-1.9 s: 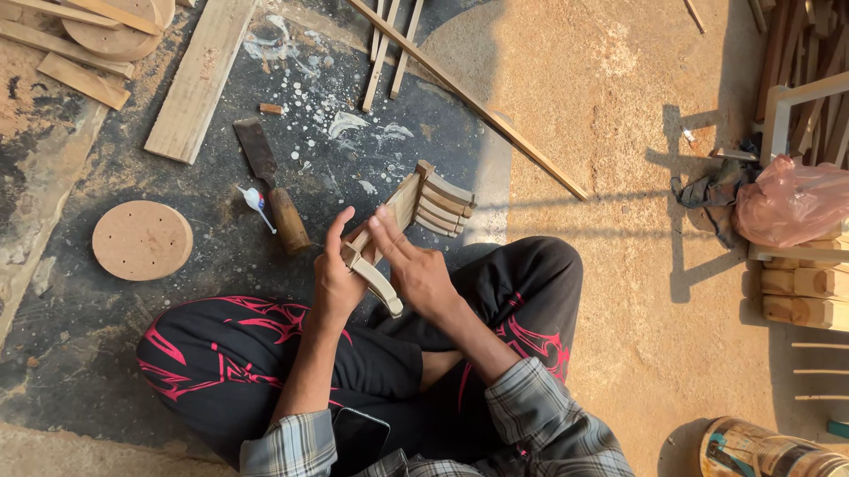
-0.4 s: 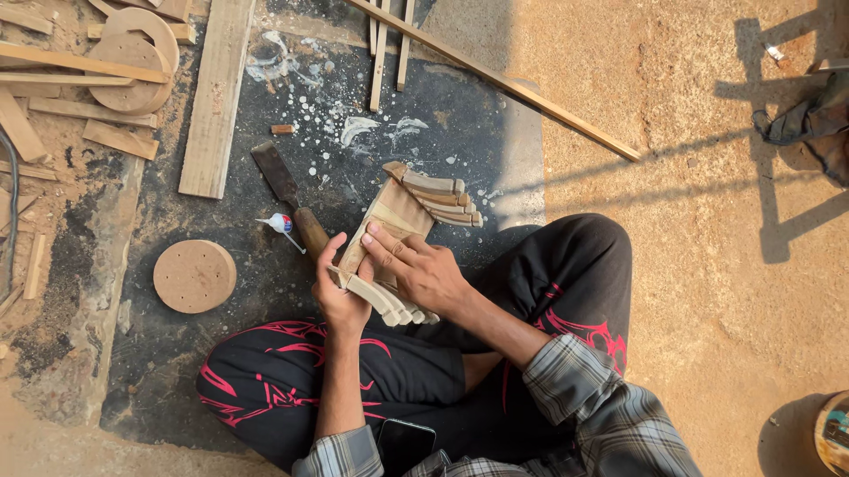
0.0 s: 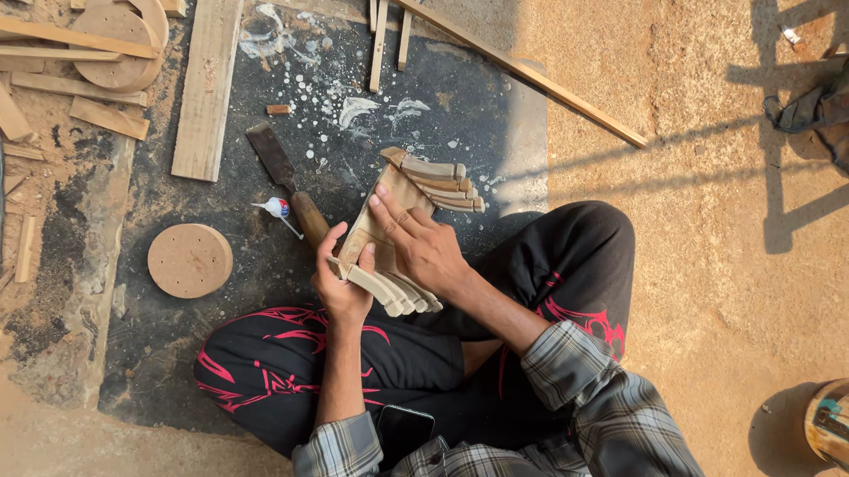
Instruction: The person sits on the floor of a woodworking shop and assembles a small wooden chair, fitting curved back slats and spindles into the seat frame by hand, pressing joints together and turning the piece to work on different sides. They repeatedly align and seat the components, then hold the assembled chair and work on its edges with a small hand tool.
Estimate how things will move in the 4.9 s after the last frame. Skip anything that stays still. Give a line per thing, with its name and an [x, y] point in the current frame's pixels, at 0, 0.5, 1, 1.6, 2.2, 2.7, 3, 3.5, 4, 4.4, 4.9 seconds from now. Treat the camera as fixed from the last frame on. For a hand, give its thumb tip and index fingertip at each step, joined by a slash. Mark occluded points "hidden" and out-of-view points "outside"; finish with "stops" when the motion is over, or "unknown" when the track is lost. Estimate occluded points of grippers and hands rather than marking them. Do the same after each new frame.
left hand: [371, 248]/[343, 227] [370, 247]/[341, 227] [368, 248]/[340, 228] [370, 248]/[339, 227] [368, 244]/[335, 221] [370, 248]/[331, 221] [373, 246]/[328, 217] [376, 248]/[322, 212] [374, 248]/[324, 213] [388, 255]/[335, 209] [321, 223]/[339, 212]
right hand: [398, 248]/[370, 206] [401, 236]/[376, 194] [400, 245]/[380, 195] [398, 243]/[376, 195] [385, 248]/[356, 214] [399, 253]/[363, 224] [385, 263]/[351, 241] [391, 260]/[359, 235] [389, 259]/[351, 227] stops

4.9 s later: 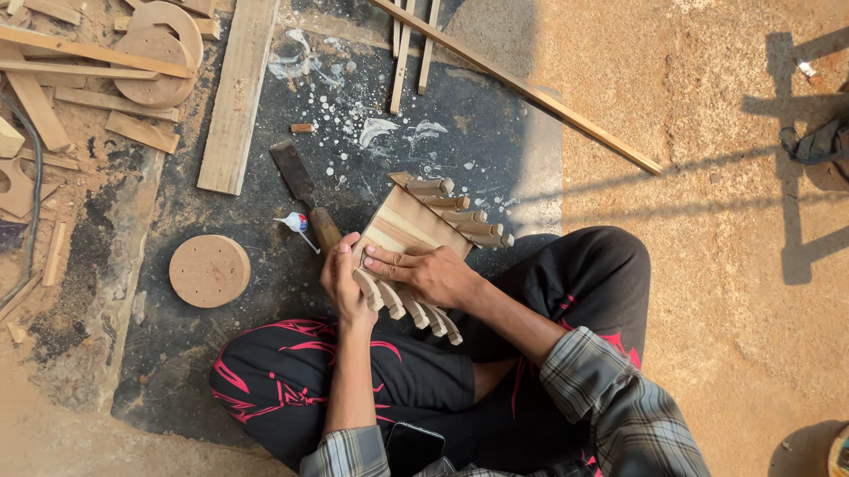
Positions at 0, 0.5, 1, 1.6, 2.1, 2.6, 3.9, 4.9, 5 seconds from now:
small wooden chair frame with curved slats: [418, 249] [414, 235] [415, 234] [418, 232] [411, 236] [416, 246] [416, 256] [446, 234] [444, 229]
small folded piece of sandpaper: [363, 256] [372, 249] [380, 243] [363, 238] [411, 237] [447, 247] hidden [509, 230] [505, 230]
left hand: [340, 245]/[356, 233] [335, 233]/[348, 225] [337, 230]/[350, 220] [338, 228]/[342, 216] [327, 230]/[332, 221] [329, 235]/[337, 227] [333, 256]/[344, 241] [434, 281]/[402, 245] [434, 285]/[400, 243]
right hand: [405, 277]/[369, 249] [415, 246]/[373, 226] [417, 254]/[376, 243] [407, 261]/[369, 236] [431, 251]/[397, 234] [475, 277]/[438, 257] [472, 306]/[451, 288] [522, 237]/[517, 220] [516, 236]/[509, 224]

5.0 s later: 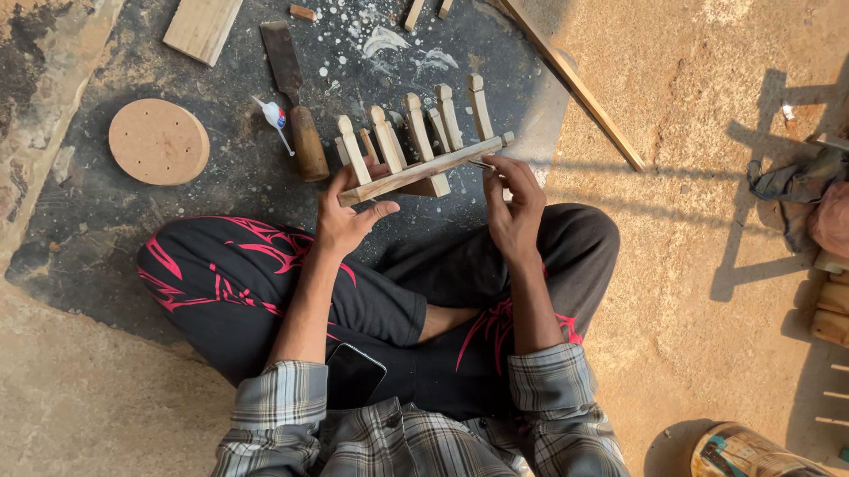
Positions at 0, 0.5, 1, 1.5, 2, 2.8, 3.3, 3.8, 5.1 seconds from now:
small folded piece of sandpaper: [482, 164] [441, 201] [348, 246] [338, 232] [346, 231] [347, 238] [351, 232] [356, 234] hidden
left hand: [397, 206]/[371, 155] [289, 254]/[320, 131] [313, 258]/[338, 129] [298, 259]/[346, 131] [298, 258]/[350, 133] [311, 263]/[351, 134] [318, 257]/[348, 134] [300, 253]/[346, 131] [362, 177]/[391, 169]
right hand: [490, 173]/[487, 159] [447, 210]/[449, 190] [329, 264]/[327, 242] [324, 262]/[319, 250] [336, 255]/[334, 245] [344, 254]/[335, 250] [342, 249]/[338, 243] [353, 245]/[353, 242] [485, 157]/[464, 142]

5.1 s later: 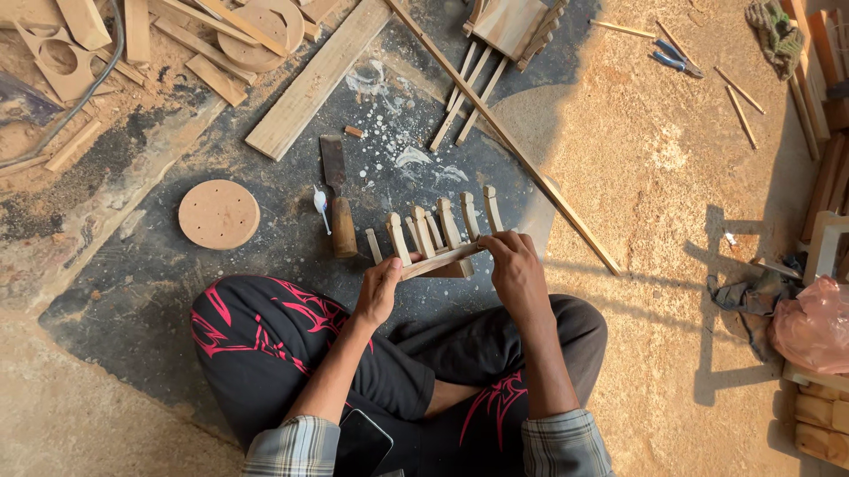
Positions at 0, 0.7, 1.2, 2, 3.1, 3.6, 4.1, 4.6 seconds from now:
small wooden chair frame with curved slats: [436, 244] [453, 259] [447, 263] [442, 259] stops
small folded piece of sandpaper: hidden [481, 277] [482, 303] [452, 283] [444, 285] [437, 287] [447, 284] [427, 298]
left hand: [395, 260]/[415, 257] [413, 275]/[420, 271] [423, 279]/[423, 297] [422, 285]/[420, 301] [414, 282]/[419, 290] [415, 278]/[421, 284] [415, 277]/[420, 282] [398, 283]/[416, 298]
right hand: [498, 251]/[481, 238] [490, 284]/[491, 274] [484, 314]/[487, 307] [462, 315]/[452, 288] [455, 317]/[443, 288] [453, 317]/[437, 290] [461, 308]/[449, 282] [442, 326]/[426, 303]

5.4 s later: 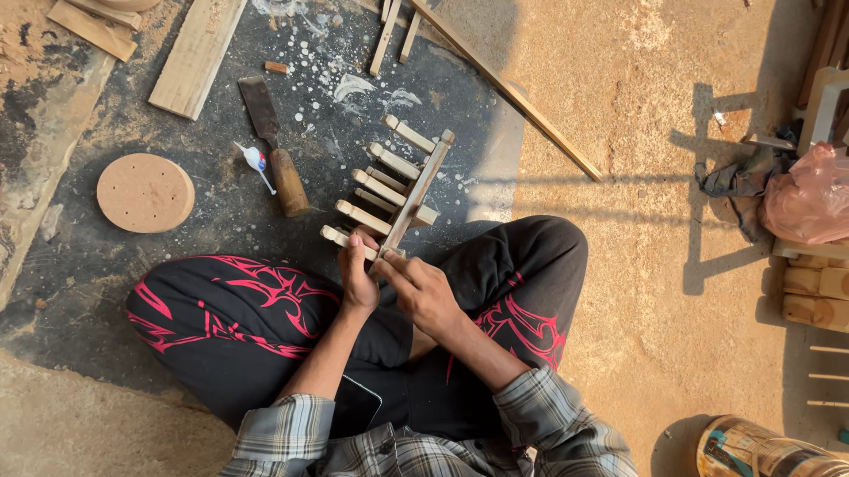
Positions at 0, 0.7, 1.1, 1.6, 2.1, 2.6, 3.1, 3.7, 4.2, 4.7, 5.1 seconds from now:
small wooden chair frame with curved slats: [397, 193] [395, 196] [407, 198] [409, 193] [419, 194] [421, 195] [421, 194] [421, 195] [419, 194] [420, 199] [430, 204]
small folded piece of sandpaper: [389, 254] [393, 267] [410, 235] [432, 195] [436, 197] [459, 184] [462, 184] [473, 175] [452, 191] [456, 194] [467, 206]
left hand: [349, 236]/[370, 251] [354, 236]/[373, 250] [359, 216]/[364, 212] [386, 233]/[369, 198] [397, 235]/[376, 201] [399, 235]/[378, 203] [397, 233]/[376, 200] [398, 233]/[377, 200] [392, 233]/[373, 201] [396, 232]/[379, 197] [406, 230]/[391, 189]
right hand: [402, 277]/[382, 251] [415, 279]/[399, 271] [486, 206]/[477, 190] [460, 218]/[436, 196] [464, 219]/[443, 198] [482, 201]/[467, 186] [484, 204]/[464, 188] [487, 193]/[472, 181] [466, 218]/[452, 192] [484, 218]/[462, 199] [491, 222]/[469, 206]

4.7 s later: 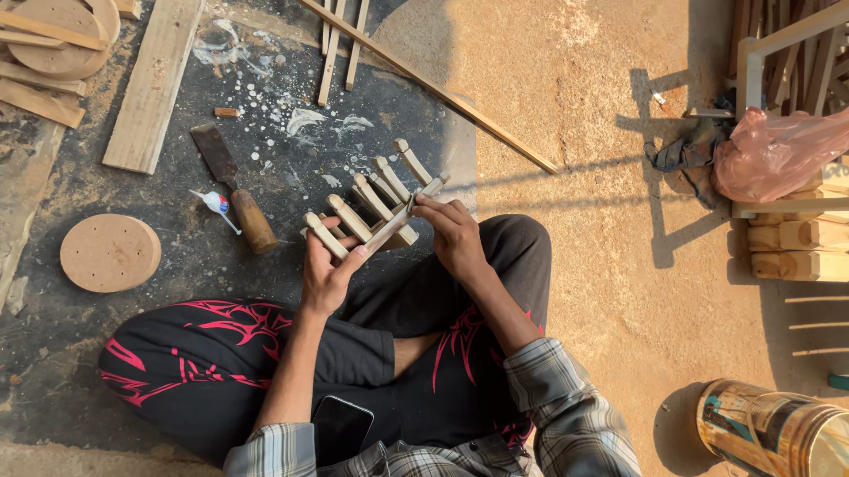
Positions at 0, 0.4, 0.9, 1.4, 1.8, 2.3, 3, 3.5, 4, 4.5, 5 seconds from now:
small wooden chair frame with curved slats: [378, 215] [387, 217] [383, 214] [379, 210] [375, 206] [376, 206] [376, 202] [376, 202] [373, 193] [366, 194] [371, 188]
left hand: [359, 249]/[338, 219] [367, 246]/[347, 209] [367, 245]/[345, 211] [365, 243]/[345, 211] [362, 241]/[340, 208] [360, 238]/[338, 206] [362, 237]/[339, 204] [363, 237]/[340, 205] [339, 202]/[334, 191] [348, 235]/[320, 217] [348, 236]/[333, 229]
right hand: [442, 223]/[417, 208] [447, 226]/[423, 213] [442, 224]/[421, 209] [400, 246]/[378, 228] [405, 238]/[383, 221] [420, 235]/[400, 217] [413, 224]/[393, 215] [398, 226]/[390, 213] [388, 217]/[364, 214] [366, 206]/[354, 200] [369, 208]/[361, 200]

